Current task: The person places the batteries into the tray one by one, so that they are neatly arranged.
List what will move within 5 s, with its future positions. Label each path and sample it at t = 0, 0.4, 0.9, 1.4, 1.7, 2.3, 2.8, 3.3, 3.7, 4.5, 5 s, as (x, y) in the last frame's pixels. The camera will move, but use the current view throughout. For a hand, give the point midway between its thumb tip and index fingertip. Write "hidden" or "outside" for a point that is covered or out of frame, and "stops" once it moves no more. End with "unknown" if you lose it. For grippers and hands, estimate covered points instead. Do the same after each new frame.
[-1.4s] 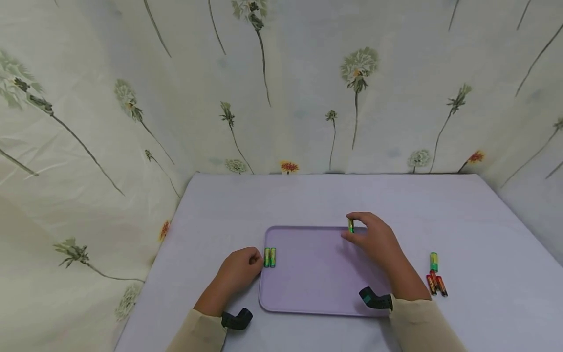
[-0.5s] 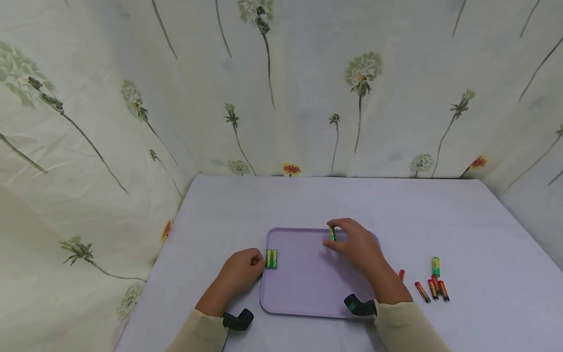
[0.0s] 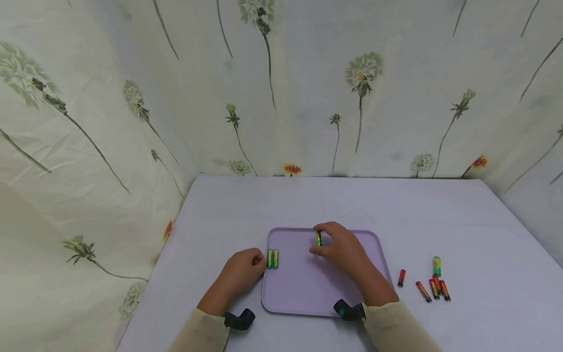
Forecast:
green and yellow battery: (318, 239) (308, 244) (296, 250) (287, 254) (284, 255) (280, 256) stops
right hand: (322, 237) (311, 243) (300, 249) (292, 253) (290, 254) (287, 258) (285, 258) (285, 258) (287, 257) (300, 250) (317, 242)

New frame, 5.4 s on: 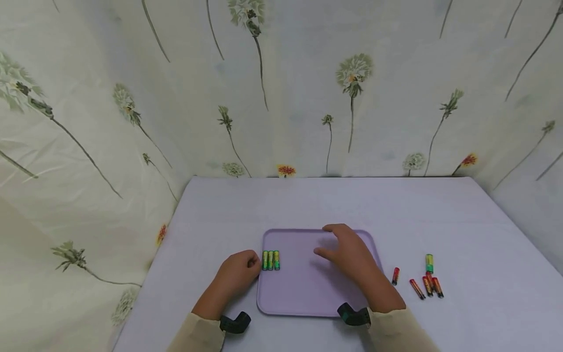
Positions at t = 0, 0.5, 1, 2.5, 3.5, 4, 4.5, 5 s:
right hand: (329, 237) (346, 236) (367, 236) (417, 251) (423, 258) stops

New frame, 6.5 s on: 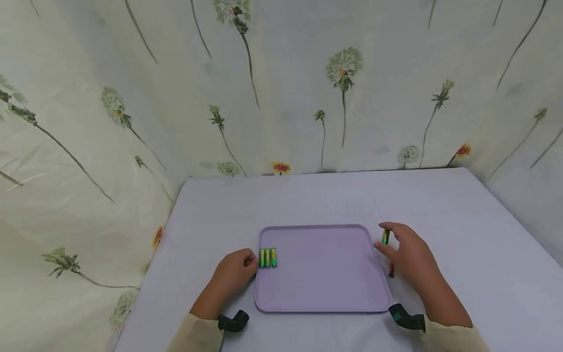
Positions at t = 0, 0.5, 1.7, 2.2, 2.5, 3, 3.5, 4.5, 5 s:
green and yellow battery: (386, 237) (363, 231) (318, 242) (307, 242) (301, 245) (292, 249) (284, 252) (277, 255) (275, 255)
right hand: (384, 234) (364, 229) (320, 240) (309, 240) (303, 243) (295, 248) (288, 249) (282, 252) (280, 252)

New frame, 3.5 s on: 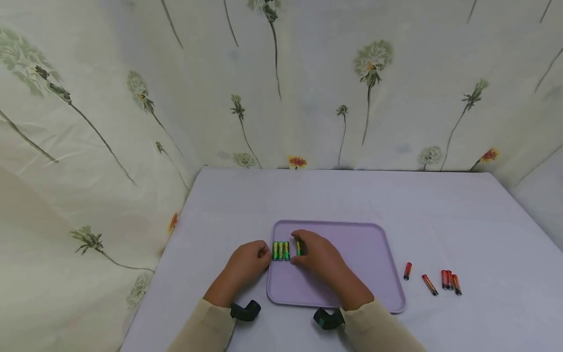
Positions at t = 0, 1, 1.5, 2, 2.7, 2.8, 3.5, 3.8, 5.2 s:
right hand: (302, 244) (296, 247) (294, 247) (294, 247) (300, 246) (302, 246) (327, 239) (339, 237) (397, 250)

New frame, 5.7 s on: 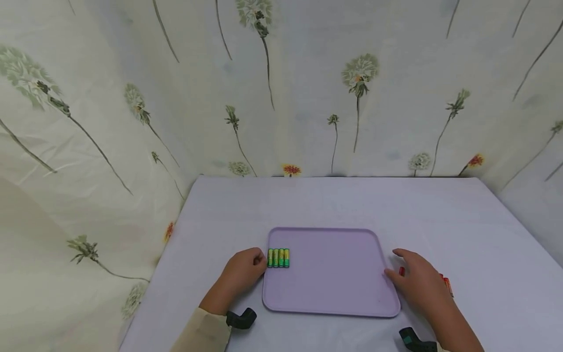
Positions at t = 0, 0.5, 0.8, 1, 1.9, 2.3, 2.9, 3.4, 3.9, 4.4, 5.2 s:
red and black battery: (402, 271) (402, 271) (402, 271) (402, 271) (403, 267) (398, 260) (366, 251) (339, 247) (313, 254) (296, 259) (275, 275)
right hand: (395, 259) (402, 264) (404, 267) (404, 268) (404, 265) (399, 258) (368, 249) (344, 245) (318, 254) (303, 258) (283, 275)

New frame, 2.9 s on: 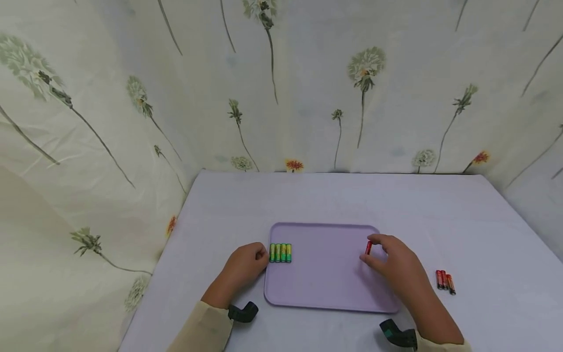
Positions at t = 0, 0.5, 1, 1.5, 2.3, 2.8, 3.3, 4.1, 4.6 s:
red and black battery: (369, 247) (341, 243) (315, 250) (299, 255) (277, 271) (273, 275) (270, 278) stops
right hand: (371, 246) (347, 242) (321, 250) (305, 254) (285, 270) (283, 274) (282, 282) (282, 276) (280, 277)

